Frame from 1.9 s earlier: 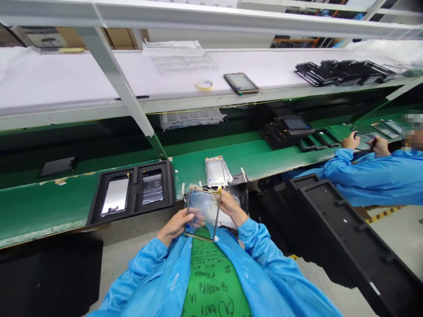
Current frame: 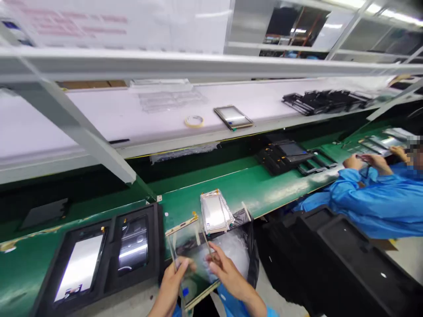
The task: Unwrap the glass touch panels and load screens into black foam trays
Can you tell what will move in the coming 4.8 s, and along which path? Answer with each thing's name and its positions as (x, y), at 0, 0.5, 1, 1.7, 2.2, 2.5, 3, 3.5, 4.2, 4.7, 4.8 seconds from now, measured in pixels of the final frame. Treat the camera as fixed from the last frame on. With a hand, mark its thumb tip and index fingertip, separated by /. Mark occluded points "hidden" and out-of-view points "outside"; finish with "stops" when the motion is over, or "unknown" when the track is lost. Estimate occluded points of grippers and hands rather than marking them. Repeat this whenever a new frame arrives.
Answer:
clear glass touch panel: (192, 262) (243, 117) (228, 113) hidden hidden hidden (221, 114) stops
black tablet screen: (45, 212) (45, 212) (45, 212) (45, 212) (75, 199) (73, 196) (29, 218) outside (2, 313) (44, 284) (48, 281)
black tablet screen: (133, 243) (133, 243) (133, 243) (133, 243) (133, 243) (133, 243) (133, 243) (124, 251) (126, 240) (128, 267) (138, 254)
left hand: (188, 260)/(191, 264) (168, 270)/(177, 264) unknown
right hand: (212, 258)/(209, 245) (253, 118)/(256, 118) (244, 100)/(248, 108) (138, 280)/(138, 273) unknown

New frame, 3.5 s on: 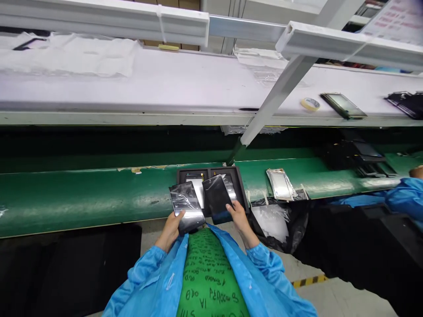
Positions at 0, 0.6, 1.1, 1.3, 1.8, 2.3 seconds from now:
black tablet screen: (187, 206) (189, 209) (205, 200) (209, 199) (171, 201) (179, 208)
black tablet screen: (219, 197) (225, 190) (228, 207) (228, 202) (226, 192) (222, 190)
left hand: (187, 210)/(185, 210) (185, 210)/(187, 210) (201, 203)/(204, 200) (206, 202)/(208, 200) (172, 207)/(173, 207) (180, 212)/(179, 211)
right hand: (227, 205)/(226, 203) (242, 207)/(235, 198) (244, 206)/(239, 202) (241, 202)/(236, 196) (234, 188)/(233, 181) (224, 190)/(225, 185)

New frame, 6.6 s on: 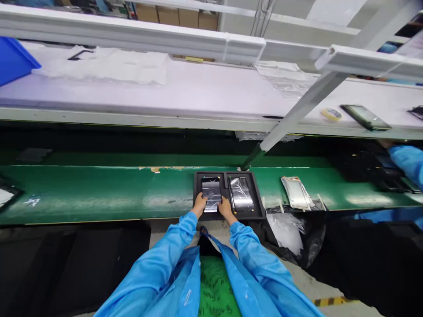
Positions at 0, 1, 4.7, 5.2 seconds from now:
left hand: (208, 196)/(204, 191) (208, 202)/(209, 198) (197, 199)/(193, 196) (203, 199)/(200, 199)

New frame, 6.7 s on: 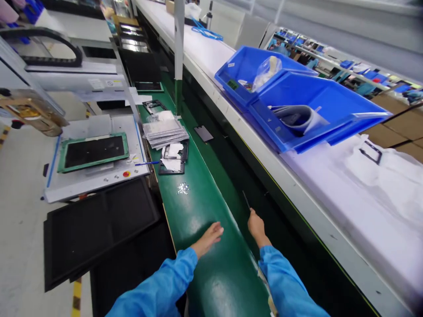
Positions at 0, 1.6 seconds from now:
black tablet screen: (247, 202) (213, 203)
black tablet screen: (204, 133) (229, 179)
left hand: (223, 229)/(222, 223) (212, 200)/(216, 202)
right hand: (250, 220)/(249, 210) (242, 200)/(242, 198)

